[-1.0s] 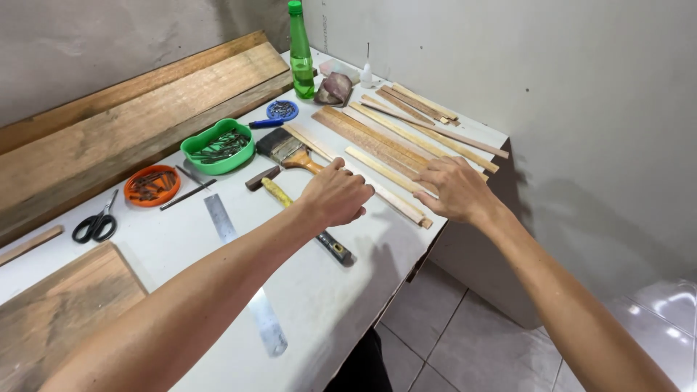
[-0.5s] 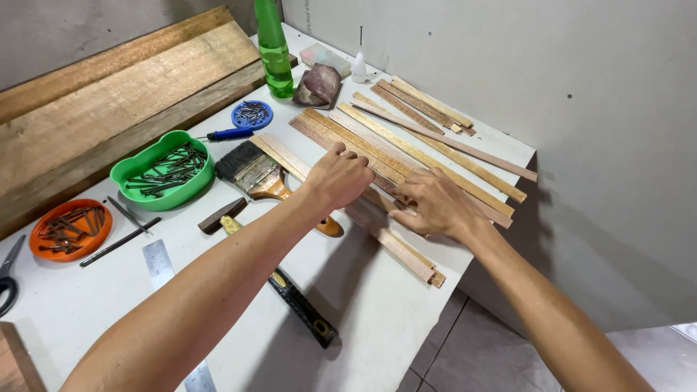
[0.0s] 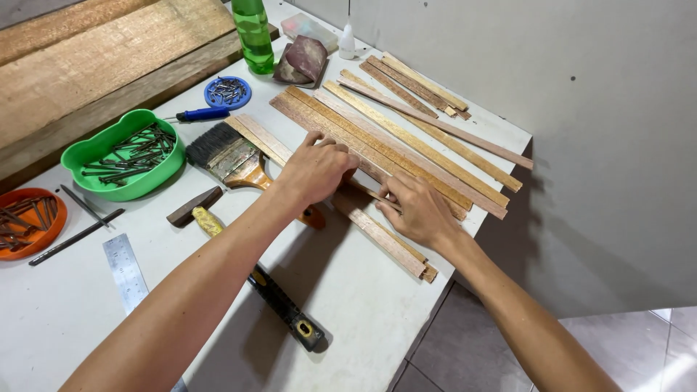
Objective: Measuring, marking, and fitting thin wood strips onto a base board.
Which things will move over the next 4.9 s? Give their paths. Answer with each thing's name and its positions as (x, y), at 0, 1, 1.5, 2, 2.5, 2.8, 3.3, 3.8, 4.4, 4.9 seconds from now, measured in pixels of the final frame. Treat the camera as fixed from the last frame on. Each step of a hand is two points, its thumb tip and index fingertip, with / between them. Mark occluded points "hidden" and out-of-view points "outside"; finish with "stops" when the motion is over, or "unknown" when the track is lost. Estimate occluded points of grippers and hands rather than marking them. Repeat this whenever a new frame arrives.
short pale wood strip: (368, 193) (391, 197) (208, 302) outside outside outside hidden outside (36, 382) outside
left hand: (338, 165)/(348, 168) (367, 200)/(365, 170) (193, 297)/(172, 273) outside outside outside outside outside (82, 377)/(69, 366) outside
right hand: (377, 208)/(383, 199) (413, 214)/(429, 203) (265, 292)/(265, 282) outside outside outside outside outside (76, 353)/(51, 316) (44, 380)/(17, 355)

